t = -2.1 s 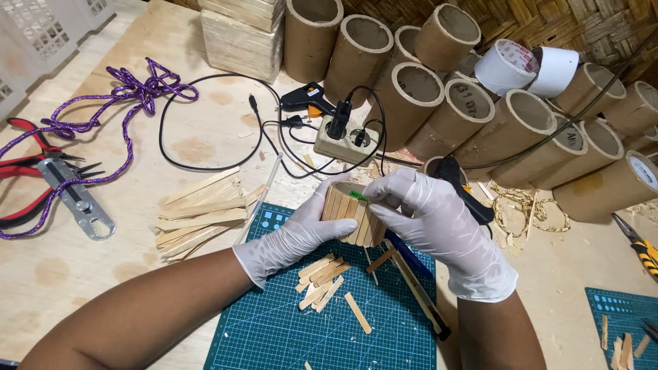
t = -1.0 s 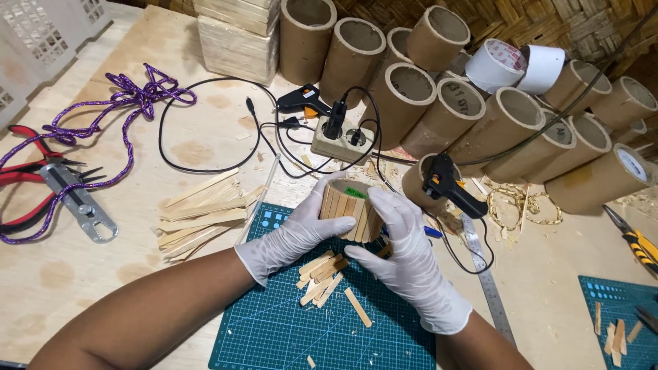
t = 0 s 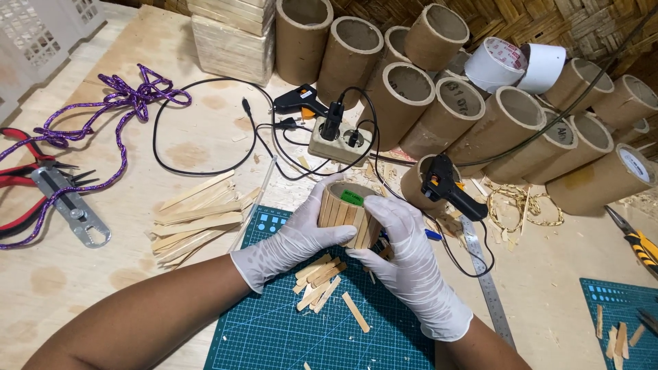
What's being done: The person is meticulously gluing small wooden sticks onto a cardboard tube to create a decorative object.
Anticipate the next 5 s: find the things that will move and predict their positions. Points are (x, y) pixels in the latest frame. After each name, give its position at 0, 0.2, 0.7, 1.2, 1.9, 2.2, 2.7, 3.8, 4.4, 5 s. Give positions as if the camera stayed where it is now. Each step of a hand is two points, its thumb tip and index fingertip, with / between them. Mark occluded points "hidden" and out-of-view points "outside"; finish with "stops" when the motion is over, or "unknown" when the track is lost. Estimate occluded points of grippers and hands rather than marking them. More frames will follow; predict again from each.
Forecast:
cardboard tube covered with wooden sticks: (349, 214) (348, 211) (349, 207) (347, 208) (366, 261) (359, 259) (365, 239) (375, 255) (375, 239) (375, 243)
blue-handled flush cutters: (404, 243) (404, 243) (404, 243) (404, 243) (416, 247) (411, 242) (416, 247) (465, 279) (436, 252) (428, 250)
left hand: (353, 232)/(343, 177) (352, 231)/(339, 174) (359, 247)/(335, 170) (361, 253)/(337, 169) (364, 292)/(357, 222) (357, 317)/(353, 201) (353, 282)/(371, 194) (365, 307)/(374, 200) (369, 267)/(358, 192) (362, 267)/(360, 193)
right hand: (346, 248)/(367, 200) (346, 251)/(373, 196) (354, 241)/(361, 227) (417, 249)/(396, 230) (405, 267)/(406, 234) (403, 260)/(403, 235) (406, 255)/(406, 231) (432, 321)/(428, 287) (448, 273)/(410, 256) (425, 276)/(428, 242)

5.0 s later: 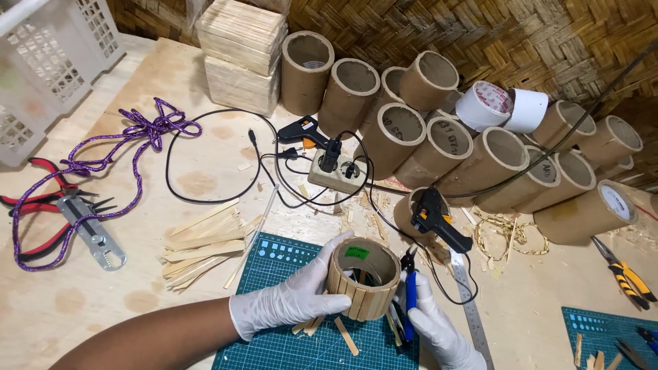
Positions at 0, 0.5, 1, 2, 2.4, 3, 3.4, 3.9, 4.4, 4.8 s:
cardboard tube covered with wooden sticks: (363, 277) (362, 285) (354, 275) (355, 271) (353, 268) (351, 261) stops
blue-handled flush cutters: (409, 287) (404, 286) (406, 320) (401, 293) (398, 293) (408, 281) (405, 291) (407, 275) (401, 277) (399, 279)
left hand: (350, 301)/(352, 229) (357, 330)/(366, 242) (351, 318)/(347, 229) (354, 305)/(352, 232) (353, 306)/(350, 229) (353, 293)/(346, 225) (354, 294)/(347, 225) (350, 283)/(343, 223) (349, 285)/(345, 224) (349, 289)/(346, 226)
right hand: (411, 304)/(417, 268) (406, 304)/(404, 268) (405, 342)/(402, 308) (401, 314)/(400, 291) (399, 311)/(401, 281) (416, 306)/(390, 272) (407, 312)/(398, 266) (403, 289)/(400, 246) (388, 292)/(396, 255) (393, 293)/(403, 260)

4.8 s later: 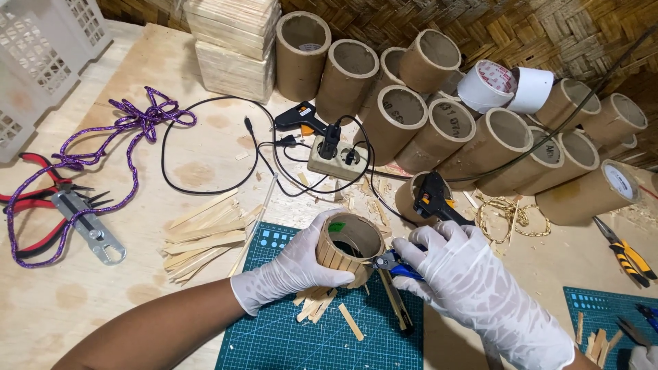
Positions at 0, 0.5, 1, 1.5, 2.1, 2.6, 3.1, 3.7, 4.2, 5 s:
cardboard tube covered with wooden sticks: (350, 249) (351, 251) (352, 249) (352, 247) (350, 243) (349, 239) (349, 237) (348, 236) (346, 234) (343, 231)
blue-handled flush cutters: (401, 265) (401, 273) (399, 269) (397, 271) (394, 266) (401, 261) (390, 265) (387, 265) (387, 259) (381, 251)
left hand: (351, 277)/(346, 214) (351, 284)/(349, 216) (354, 287)/(345, 207) (355, 284)/(347, 209) (354, 279)/(345, 206) (355, 276)/(341, 203) (355, 274)/(339, 200) (357, 275)/(337, 198) stops
right hand: (395, 280)/(404, 247) (388, 297)/(408, 259) (385, 285)/(404, 254) (383, 292)/(404, 261) (380, 280)/(409, 259) (392, 275)/(404, 243) (376, 283)/(397, 246) (375, 281)/(400, 254) (375, 271)/(401, 250) (375, 262)/(388, 233)

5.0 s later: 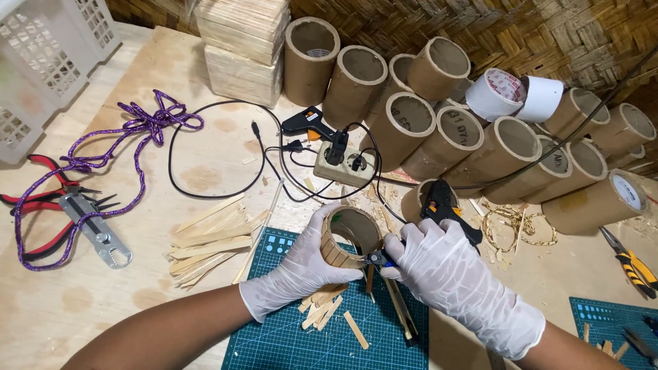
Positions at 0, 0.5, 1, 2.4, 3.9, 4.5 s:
right hand: (382, 270)/(396, 241) (379, 267)/(401, 247) (377, 271)/(399, 247) (373, 275)/(397, 251) (370, 278)/(393, 253) (367, 277)/(395, 258)

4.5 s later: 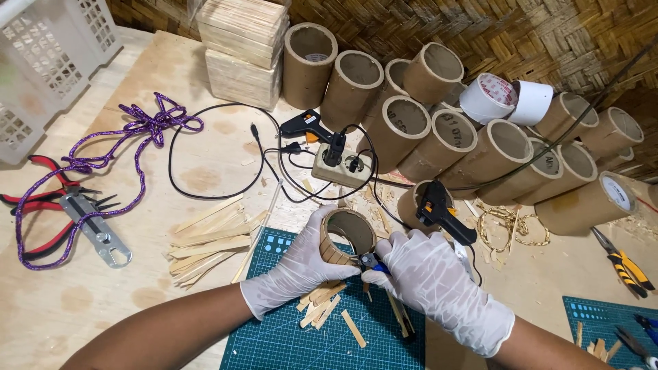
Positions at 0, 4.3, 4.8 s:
blue-handled flush cutters: (378, 264) (386, 303) (386, 303)

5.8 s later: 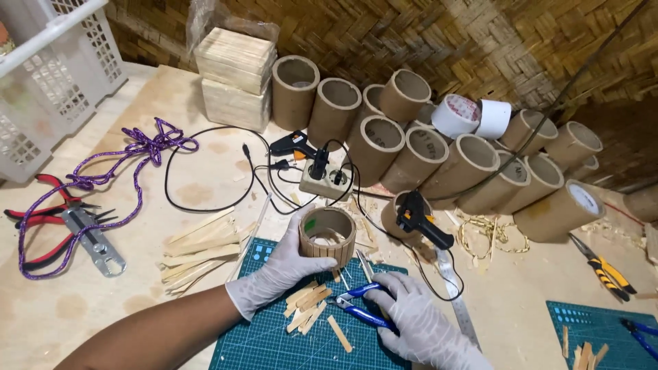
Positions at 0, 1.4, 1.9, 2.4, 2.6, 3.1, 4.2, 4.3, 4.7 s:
blue-handled flush cutters: (363, 304) hidden hidden hidden (382, 297) (368, 277) (359, 268) stops
left hand: (336, 264)/(314, 205) (342, 280)/(320, 208) stops

